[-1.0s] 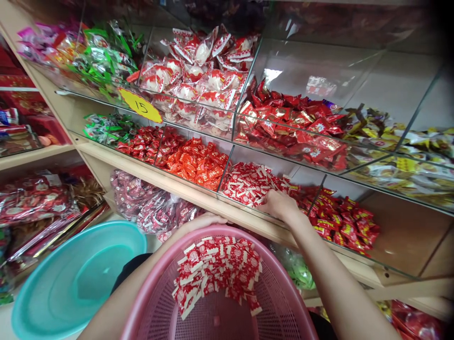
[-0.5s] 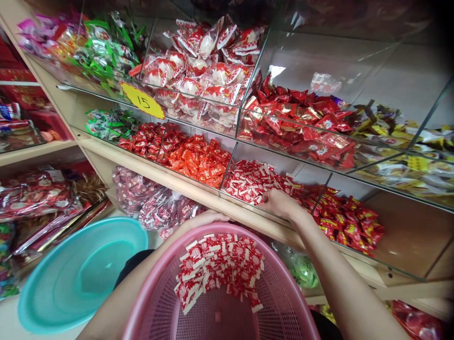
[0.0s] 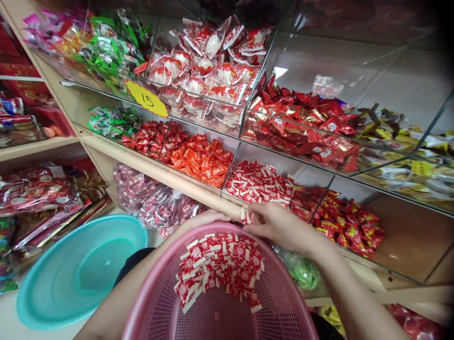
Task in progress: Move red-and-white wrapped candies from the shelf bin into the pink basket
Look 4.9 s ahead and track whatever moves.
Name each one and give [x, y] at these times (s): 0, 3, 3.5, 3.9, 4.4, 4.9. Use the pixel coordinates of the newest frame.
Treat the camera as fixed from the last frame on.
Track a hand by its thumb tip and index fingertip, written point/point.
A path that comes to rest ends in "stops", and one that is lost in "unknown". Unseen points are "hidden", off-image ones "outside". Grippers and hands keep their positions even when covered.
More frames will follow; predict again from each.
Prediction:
right hand: [247, 225]/[253, 225] [239, 197]/[244, 199] [241, 197]/[244, 201] [237, 221]/[231, 218] [233, 235]/[233, 240] [224, 239]/[220, 240]

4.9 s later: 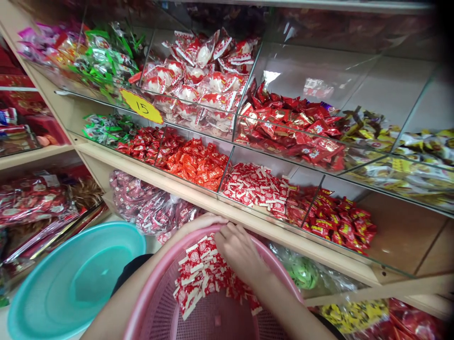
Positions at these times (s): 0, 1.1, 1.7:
right hand: [221, 242]/[218, 243] [231, 236]/[231, 242] [238, 233]/[235, 235]

